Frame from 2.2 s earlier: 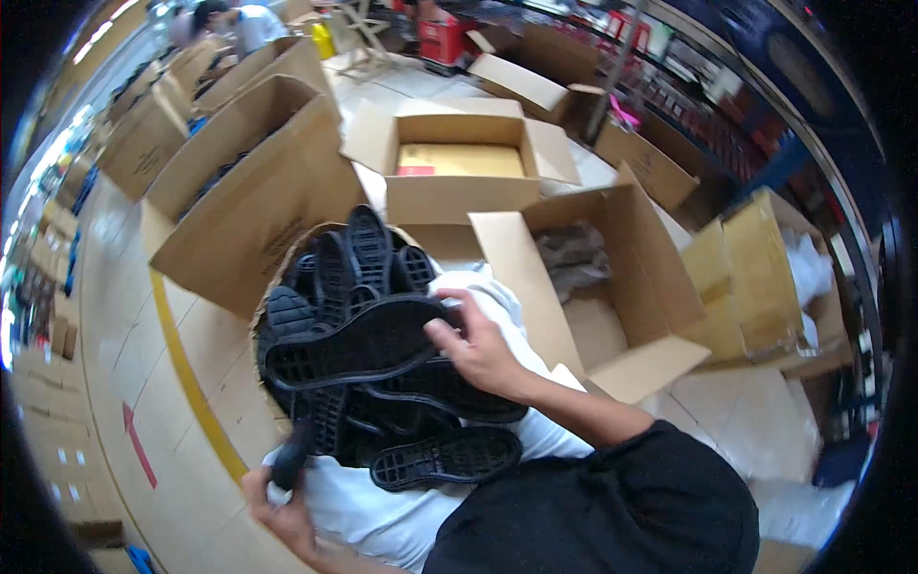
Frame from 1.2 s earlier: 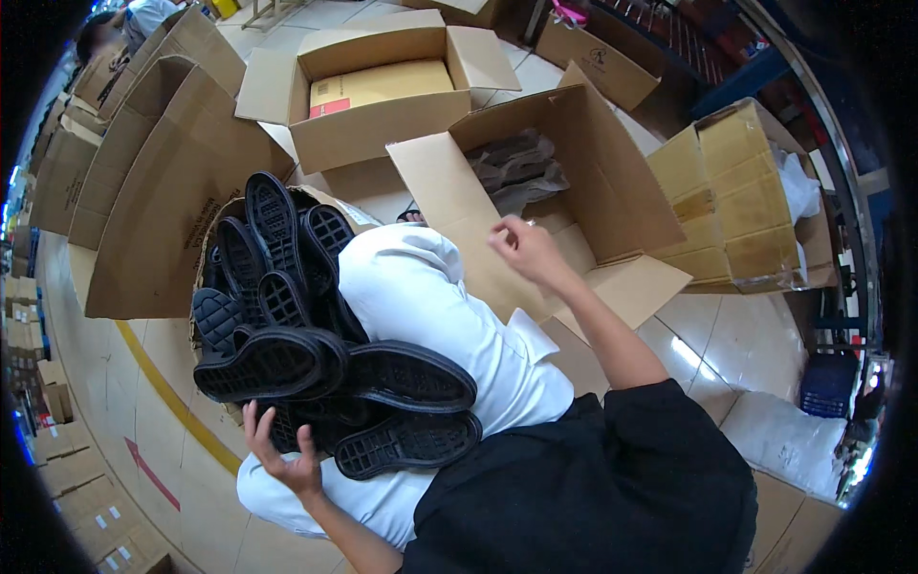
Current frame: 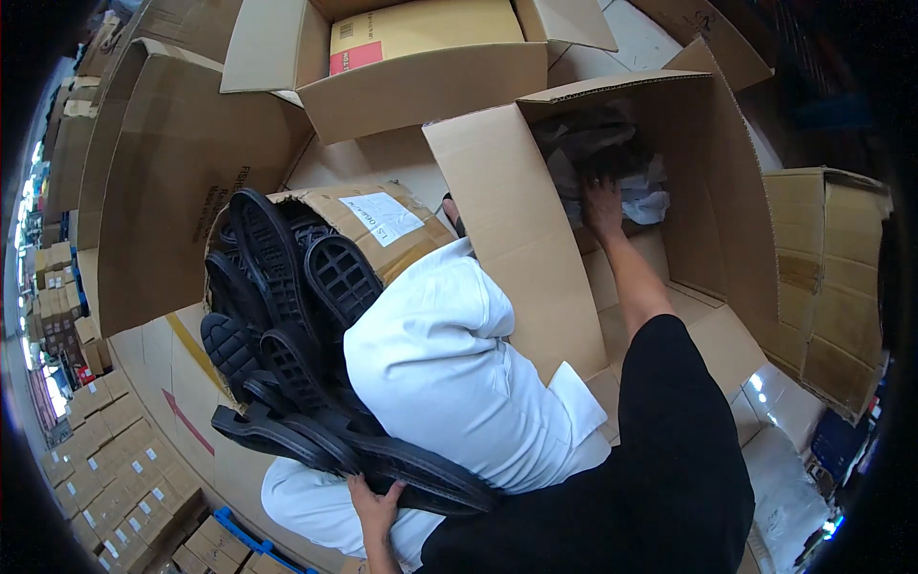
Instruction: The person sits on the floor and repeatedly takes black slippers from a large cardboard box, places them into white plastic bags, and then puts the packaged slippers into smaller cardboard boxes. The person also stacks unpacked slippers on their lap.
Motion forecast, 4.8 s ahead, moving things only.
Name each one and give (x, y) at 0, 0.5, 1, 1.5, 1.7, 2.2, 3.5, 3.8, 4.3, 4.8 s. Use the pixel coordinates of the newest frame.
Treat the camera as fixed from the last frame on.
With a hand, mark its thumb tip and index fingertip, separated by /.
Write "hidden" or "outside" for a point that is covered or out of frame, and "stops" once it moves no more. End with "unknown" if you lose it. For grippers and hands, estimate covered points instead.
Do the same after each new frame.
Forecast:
white plastic bag: (640, 189) (678, 235) (328, 563) (380, 549) (382, 557) outside outside hidden (224, 548) outside
left hand: (400, 484)/(357, 464) (374, 487)/(349, 474) outside/(352, 479) (380, 520)/(376, 431) (385, 509)/(386, 426) unknown
right hand: (591, 200)/(586, 176) (653, 291)/(707, 232) outside/(264, 569) outside/(283, 568) outside outside unknown

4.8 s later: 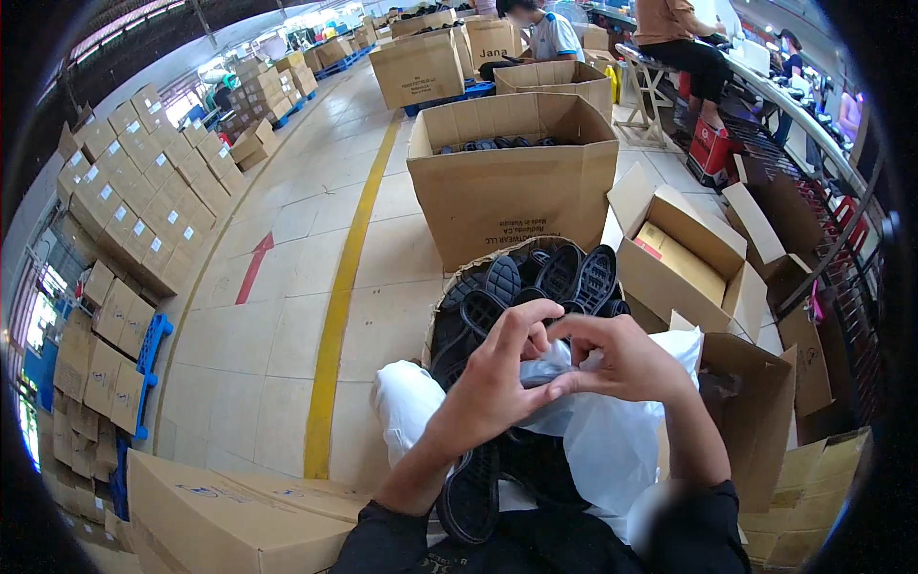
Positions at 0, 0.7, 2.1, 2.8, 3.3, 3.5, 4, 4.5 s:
white plastic bag: (617, 423) (596, 389) outside hidden hidden hidden hidden hidden
left hand: (572, 388)/(553, 307) (563, 412)/(549, 317) (552, 419)/(565, 384) (552, 419)/(560, 384) (555, 420)/(560, 385) (553, 420)/(563, 386) (558, 422)/(564, 386) (499, 420)/(504, 394)
right hand: (551, 395)/(549, 339) (674, 302)/(657, 306) unknown

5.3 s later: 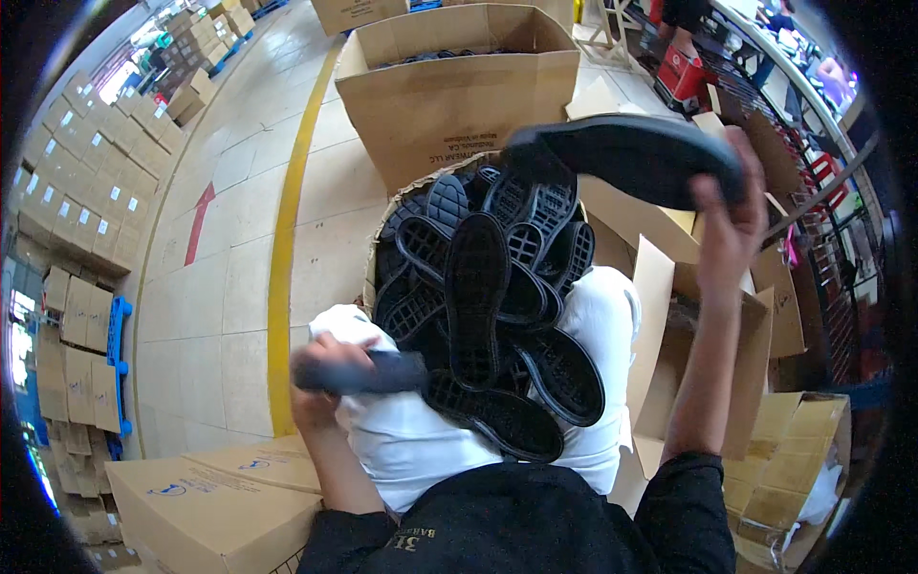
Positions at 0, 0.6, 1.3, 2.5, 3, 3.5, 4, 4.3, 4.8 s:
black rubber sole: (549, 304) (549, 304) (549, 304) (549, 304) (549, 304) (549, 304) (549, 304) (549, 304) (469, 331)
black rubber sole: (433, 255) (433, 255) (433, 255) (460, 266) (539, 205) (560, 187) (556, 193) (518, 189) (518, 189)
black rubber sole: (628, 159) (521, 220) (531, 229) (525, 221) stops
black rubber sole: (360, 373) (481, 145) (472, 184) (461, 220) stops
black rubber sole: (475, 297) (475, 297) (475, 297) (297, 268) (411, 219) (413, 222) (415, 217) (406, 224) (406, 224)
left hand: (310, 377)/(323, 362) (493, 176)/(469, 158) (450, 209)/(458, 195) (224, 266)/(237, 250) (401, 247)/(393, 244) (403, 257)/(381, 258) (393, 251)/(367, 253) (467, 267)/(442, 234) (506, 294)/(488, 291)
right hand: (699, 175)/(719, 135) (559, 278)/(561, 258) (564, 269)/(569, 266) (532, 272)/(534, 246) (571, 238)/(583, 206) (613, 207)/(611, 198) (582, 215)/(592, 209) (571, 368)/(597, 342) (582, 375)/(608, 349)

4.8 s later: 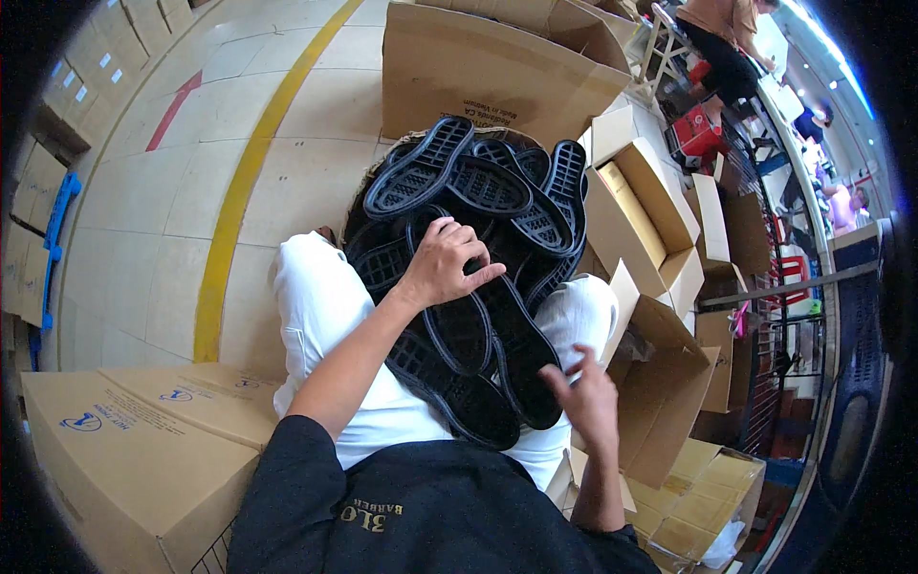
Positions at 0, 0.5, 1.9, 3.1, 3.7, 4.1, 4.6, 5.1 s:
black rubber sole: (452, 298) (451, 301) (450, 296) (451, 298) (451, 306) (453, 303) (474, 304) (504, 338)
black rubber sole: (519, 349) (606, 304) (537, 164) stops
black rubber sole: (459, 392) (459, 392) (459, 392) (571, 294) (567, 204) stops
left hand: (501, 272)/(479, 262) (494, 272)/(486, 257) (480, 281)/(472, 268) (481, 279)/(467, 271) (477, 282)/(464, 277) (474, 282)/(463, 274) (479, 263)/(464, 261) (386, 179)/(362, 158)
right hand: (550, 372)/(577, 354) (662, 342)/(671, 324) (551, 290)/(558, 287) (646, 316)/(646, 303) (560, 272)/(580, 252) (455, 353)/(485, 364) (485, 351)/(489, 374) (548, 371)/(546, 387)

